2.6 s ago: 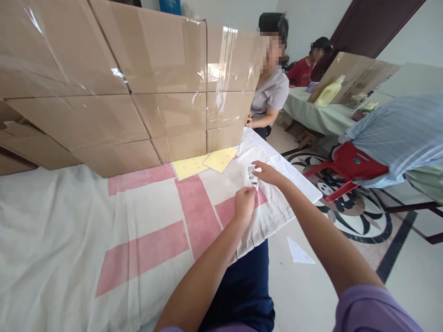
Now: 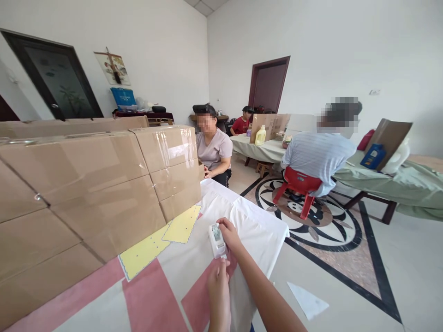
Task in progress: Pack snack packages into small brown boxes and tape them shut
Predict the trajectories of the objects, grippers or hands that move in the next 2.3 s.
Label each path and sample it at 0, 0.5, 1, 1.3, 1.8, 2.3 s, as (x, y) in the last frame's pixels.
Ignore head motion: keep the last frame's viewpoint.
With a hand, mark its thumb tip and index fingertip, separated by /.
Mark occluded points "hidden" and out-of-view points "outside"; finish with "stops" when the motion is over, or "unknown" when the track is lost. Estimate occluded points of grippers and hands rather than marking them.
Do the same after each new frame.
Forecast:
small white tape/label dispenser: (217, 240) (220, 244) (223, 249) (225, 245) (225, 223) (225, 222)
small strip of label tape: (224, 257) (225, 262) (226, 268) (222, 266) hidden hidden
right hand: (221, 226)/(216, 224) (220, 225)/(215, 225) (219, 224)/(214, 234) (225, 213)/(219, 228) (226, 201)/(223, 214) (226, 201)/(222, 213)

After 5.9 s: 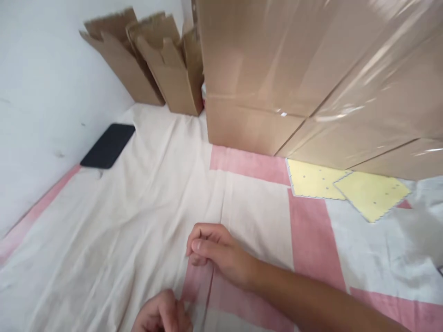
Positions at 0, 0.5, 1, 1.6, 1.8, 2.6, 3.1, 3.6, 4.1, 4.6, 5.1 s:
small brown cardboard box: (126, 61) (126, 61) (126, 61) (126, 61) (126, 61) (116, 26) hidden hidden hidden hidden hidden
flat white snack pouch: hidden hidden hidden hidden hidden hidden outside (209, 307) outside hidden hidden
small strip of label tape: hidden hidden hidden (176, 292) (174, 279) (168, 179) (168, 172) hidden hidden hidden hidden

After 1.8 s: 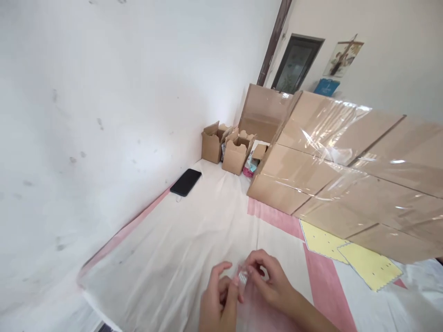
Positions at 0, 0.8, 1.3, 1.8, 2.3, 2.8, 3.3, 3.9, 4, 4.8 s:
small brown cardboard box: (214, 144) (219, 134) (211, 82) (317, 254) outside outside hidden hidden hidden hidden
flat white snack pouch: hidden hidden (228, 112) (267, 298) outside outside hidden outside outside hidden
small strip of label tape: (242, 277) (224, 213) (232, 208) hidden hidden hidden hidden hidden hidden outside
left hand: (234, 271)/(232, 268) (224, 142)/(223, 145) (212, 110)/(205, 117) (271, 271)/(263, 264) (323, 325)/(310, 307) outside outside outside outside outside/(341, 308)
right hand: (248, 263)/(247, 267) (225, 209)/(228, 207) (233, 207)/(238, 209) unknown

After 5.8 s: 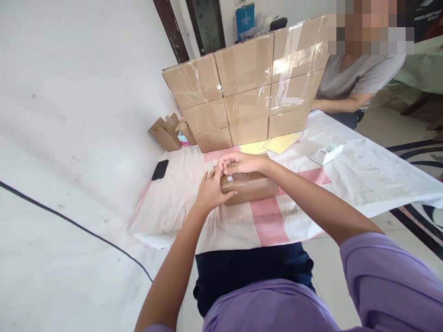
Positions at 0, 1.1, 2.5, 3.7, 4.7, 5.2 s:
small brown cardboard box: (248, 183) (248, 183) (367, 188) hidden hidden hidden
small brown cardboard box: (166, 133) (166, 133) (166, 133) (166, 133) (156, 124) (149, 129)
left hand: (235, 190)/(224, 162) (235, 189)/(234, 178) (269, 183)/(273, 180) (267, 168)/(274, 161) (175, 139)/(156, 131) (172, 163)/(141, 154)
right hand: (226, 174)/(222, 172) (230, 169)/(226, 166) (387, 213)/(414, 182) (223, 135)/(225, 127) (178, 137)/(178, 138) (186, 153)/(190, 158)

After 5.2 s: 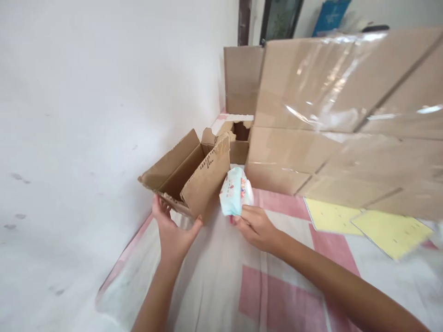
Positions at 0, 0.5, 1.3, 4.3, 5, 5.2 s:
small brown cardboard box: (190, 175) (234, 234) (270, 263) (347, 304) stops
blue and pink snack package: (236, 192) (319, 272) hidden hidden (326, 296) (326, 296)
left hand: (201, 216)/(156, 190) (227, 289)/(198, 259) (236, 309)/(216, 256) outside outside outside
right hand: (236, 218)/(240, 230) (357, 307)/(349, 279) unknown

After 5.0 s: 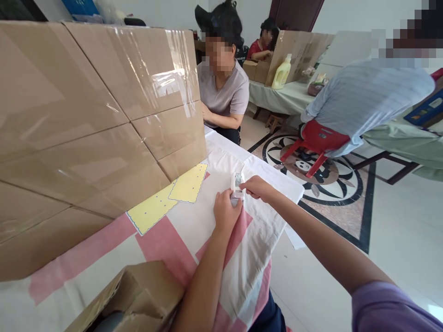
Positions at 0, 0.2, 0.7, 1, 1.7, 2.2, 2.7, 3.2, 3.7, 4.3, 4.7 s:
small strip of label tape: hidden hidden hidden hidden (238, 198) (239, 200) (230, 222) (214, 263) outside outside hidden
left hand: (238, 199)/(235, 194) (242, 200)/(234, 192) (243, 199)/(234, 191) (244, 198)/(234, 189) (242, 196)/(234, 191) (239, 199)/(234, 190) (234, 202)/(227, 186) (217, 280)/(217, 259) outside outside unknown
right hand: (238, 188)/(247, 187) (237, 189)/(246, 187) (240, 185)/(249, 185) (238, 188)/(247, 191) (240, 196)/(247, 201) (239, 198)/(243, 204) unknown

